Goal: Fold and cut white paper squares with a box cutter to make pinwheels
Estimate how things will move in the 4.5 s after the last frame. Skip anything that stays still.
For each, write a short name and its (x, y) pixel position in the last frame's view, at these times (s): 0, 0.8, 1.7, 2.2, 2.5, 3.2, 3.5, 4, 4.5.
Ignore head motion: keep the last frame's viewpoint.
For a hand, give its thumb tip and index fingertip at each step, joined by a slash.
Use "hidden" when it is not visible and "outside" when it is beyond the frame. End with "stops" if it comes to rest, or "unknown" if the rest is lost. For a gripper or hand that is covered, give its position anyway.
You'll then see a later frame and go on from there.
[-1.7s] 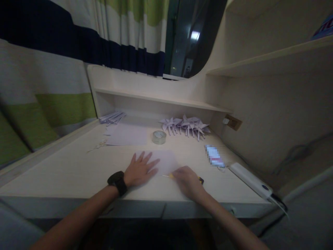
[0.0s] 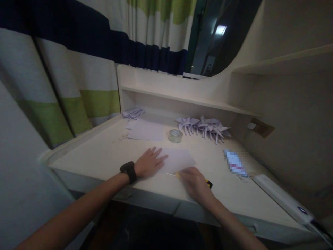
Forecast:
yellow box cutter: (191, 179) (189, 182) (175, 184) (196, 158) (196, 147) (198, 145) (203, 153) stops
white paper sheet: (174, 160) (173, 161) (174, 162) (173, 161) (170, 163) (160, 168) (160, 145) (166, 144) (171, 145)
left hand: (164, 164)/(168, 156) (164, 163)/(168, 155) (163, 163)/(166, 154) (164, 176)/(167, 162) unknown
right hand: (183, 177)/(176, 175) (180, 180)/(172, 179) (166, 187)/(160, 187) (198, 161)/(197, 161) (195, 149)/(197, 150) (192, 146)/(192, 145) (188, 141)/(184, 141) (182, 148)/(177, 148) (183, 145)/(182, 148)

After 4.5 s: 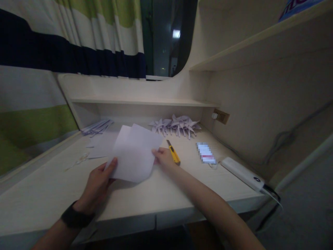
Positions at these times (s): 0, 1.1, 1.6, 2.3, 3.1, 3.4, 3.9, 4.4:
white paper sheet: (137, 154) (131, 169) (134, 161) (137, 163) (141, 163) (147, 165) (153, 160) (151, 141)
white paper sheet: (122, 138) hidden (106, 144) stops
right hand: (151, 150)/(153, 153) (145, 158)/(149, 161) (150, 153)/(152, 157) (151, 152)/(153, 158) (153, 151)/(156, 156) (156, 152)/(160, 154) (161, 144)/(162, 146) (144, 160)/(145, 145)

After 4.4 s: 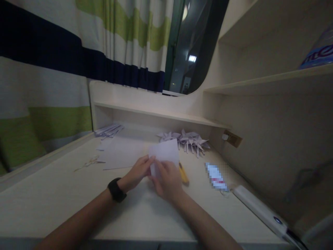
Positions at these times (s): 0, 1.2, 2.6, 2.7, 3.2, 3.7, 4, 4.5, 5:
white paper sheet: (164, 156) (166, 178) (157, 178) (156, 174) (155, 173) (152, 178) (153, 194) (162, 184) (163, 186)
left hand: (156, 157)/(160, 162) (146, 163)/(145, 166) (143, 152)/(140, 152) (143, 151)/(140, 151) (150, 159)/(148, 161) (148, 158)/(146, 162) (156, 167)/(154, 170) (161, 164)/(165, 160) (162, 167)/(166, 162)
right hand: (155, 175)/(158, 159) (171, 167)/(172, 170) (167, 172)/(159, 163) (168, 171)/(159, 161) (168, 173)/(165, 155) (164, 166)/(163, 157) (160, 169)/(162, 161) (165, 165)/(171, 155) (168, 162)/(168, 163)

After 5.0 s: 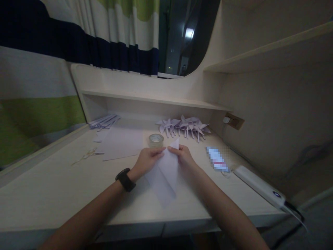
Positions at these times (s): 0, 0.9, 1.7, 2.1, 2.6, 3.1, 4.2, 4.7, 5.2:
white paper sheet: (165, 172) (162, 155) (160, 150) (160, 149) (160, 150) (160, 154) (159, 156) (164, 160) (164, 171)
left hand: (163, 154)/(166, 148) (156, 145)/(158, 140) (152, 145)/(154, 139) (152, 146)/(154, 139) (152, 146)/(154, 140) (153, 147)/(154, 140) (152, 144)/(151, 138) (155, 146)/(153, 141) (158, 137)/(160, 141)
right hand: (168, 148)/(169, 149) (166, 128)/(168, 132) (163, 122)/(165, 123) (164, 122)/(165, 122) (165, 122)/(165, 123) (166, 120)/(167, 122) (158, 127)/(161, 132) (163, 133)/(165, 139) (160, 142)/(164, 148)

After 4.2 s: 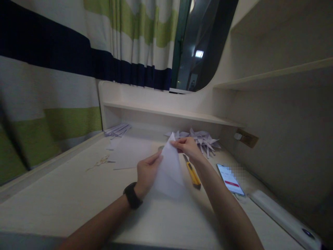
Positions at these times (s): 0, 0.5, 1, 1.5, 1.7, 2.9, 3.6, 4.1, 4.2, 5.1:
white paper sheet: (169, 170) (173, 175) (174, 188) (165, 192) (161, 189) (154, 181) (147, 179) (161, 177) (165, 179) (178, 204)
left hand: (163, 157)/(162, 151) (165, 160)/(164, 154) (170, 151)/(170, 155) (165, 152)/(163, 156) (163, 151)/(161, 155) (160, 154)/(157, 159) (155, 149)/(150, 156) (158, 147)/(154, 155) (161, 149)/(158, 156) (172, 182)/(172, 185)
right hand: (170, 141)/(172, 145) (174, 147)/(176, 153) (171, 156)/(174, 163) (164, 162)/(165, 169) (162, 164)/(164, 171) (160, 168)/(162, 175) (157, 176)/(164, 185) (176, 179)/(181, 187) (182, 167)/(180, 172) (174, 185)/(175, 187)

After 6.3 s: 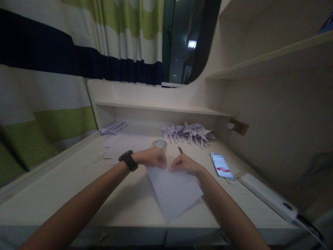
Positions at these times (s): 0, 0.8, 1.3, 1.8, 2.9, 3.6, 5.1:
white paper sheet: (174, 189) (149, 171) (166, 185) (176, 186) (161, 143) (168, 160) (161, 158)
left hand: (166, 169)/(166, 170) (141, 155)/(138, 159) (157, 165)/(157, 169) (132, 172)/(129, 177) (158, 148)/(156, 148) (156, 154)/(155, 159) (154, 147)/(158, 148)
right hand: (170, 170)/(170, 171) (180, 154)/(176, 152) (169, 166)/(172, 171) (176, 166)/(178, 170) (175, 149)/(173, 147) (172, 157)/(171, 159) (174, 162)/(166, 154)

